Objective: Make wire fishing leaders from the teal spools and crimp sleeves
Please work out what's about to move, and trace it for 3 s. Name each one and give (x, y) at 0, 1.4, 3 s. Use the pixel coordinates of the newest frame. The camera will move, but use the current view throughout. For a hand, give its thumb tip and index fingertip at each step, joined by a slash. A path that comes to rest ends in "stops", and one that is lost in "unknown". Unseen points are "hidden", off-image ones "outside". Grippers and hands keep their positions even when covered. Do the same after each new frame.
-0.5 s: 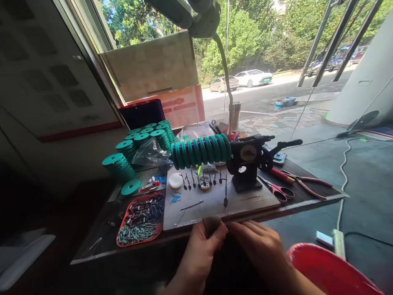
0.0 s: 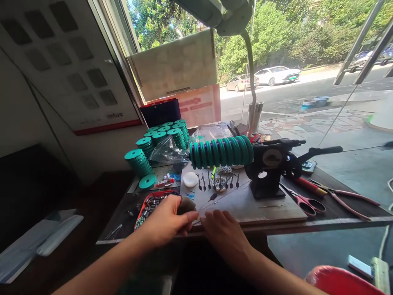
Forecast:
fishing line rig with dark sinker: (214, 196) (220, 201) (219, 202)
long thin threading needle: (198, 221) (228, 229) (231, 230)
left hand: (201, 216)/(191, 223) (210, 227)/(212, 230) (209, 229)/(210, 231)
right hand: (205, 222)/(202, 216) (226, 234)/(222, 235) (229, 236)/(226, 235)

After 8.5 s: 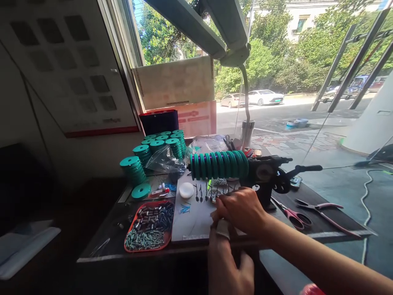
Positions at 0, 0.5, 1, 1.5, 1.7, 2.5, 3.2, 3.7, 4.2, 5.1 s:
pink-handled scissors: (294, 216) (294, 216) (290, 211) (290, 288) (272, 292) (266, 287) (286, 268) (294, 243) (301, 222) (301, 222)
fishing line rig with dark sinker: hidden hidden (229, 220) (235, 226) (234, 229) (235, 230) (235, 229) (237, 224) (235, 205) (228, 196)
long thin threading needle: hidden hidden hidden (234, 292) (231, 289) (228, 294) (228, 288) (233, 270) (235, 275) (191, 221)
right hand: (217, 199)/(225, 208) (291, 199)/(298, 200) (296, 213)/(301, 221) outside outside outside (295, 286)/(295, 276) unknown

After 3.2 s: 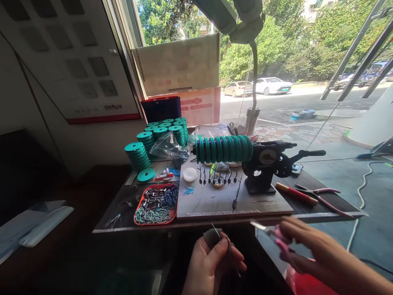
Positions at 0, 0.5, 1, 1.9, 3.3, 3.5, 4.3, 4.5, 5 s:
pink-handled scissors: (278, 238) (287, 218) (295, 201) stops
fishing line rig with dark sinker: (235, 203) (236, 201) (235, 185) (228, 179) hidden (238, 191) (239, 190) (236, 191) (236, 191)
long thin threading needle: (227, 250) (231, 237) (232, 242) (192, 200) stops
small light-blue sleeve: hidden hidden hidden hidden hidden hidden (204, 240) (207, 244) (210, 252)
left hand: (230, 237)/(228, 240) (232, 236)/(229, 234) (235, 234)/(219, 213) (220, 200)/(220, 190) (194, 190)/(192, 191) (195, 190)/(193, 190) (207, 237)/(203, 236) (210, 243)/(206, 245) (210, 248)/(209, 254)

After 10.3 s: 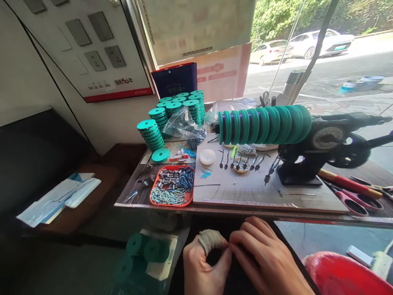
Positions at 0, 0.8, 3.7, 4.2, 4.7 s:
fishing line rig with dark sinker: (267, 179) (268, 174) hidden (267, 170) (268, 169)
left hand: (227, 244)/(230, 250) (224, 235)/(228, 239) unknown
right hand: (239, 242)/(236, 248) (243, 235)/(236, 232) unknown

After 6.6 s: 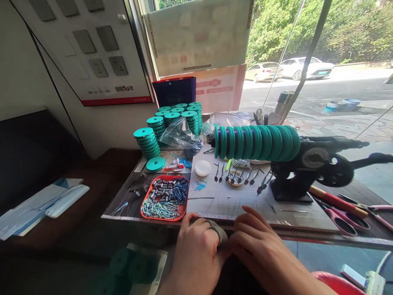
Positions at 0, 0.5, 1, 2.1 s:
small light-blue sleeve: hidden (224, 244) (215, 239) (220, 232)
left hand: (228, 247)/(222, 252) (217, 251)/(216, 247) (191, 232)/(192, 224) (192, 213)/(188, 215)
right hand: (235, 243)/(238, 256) (235, 240)/(238, 247) (224, 235)/(222, 238) (230, 235)/(229, 234)

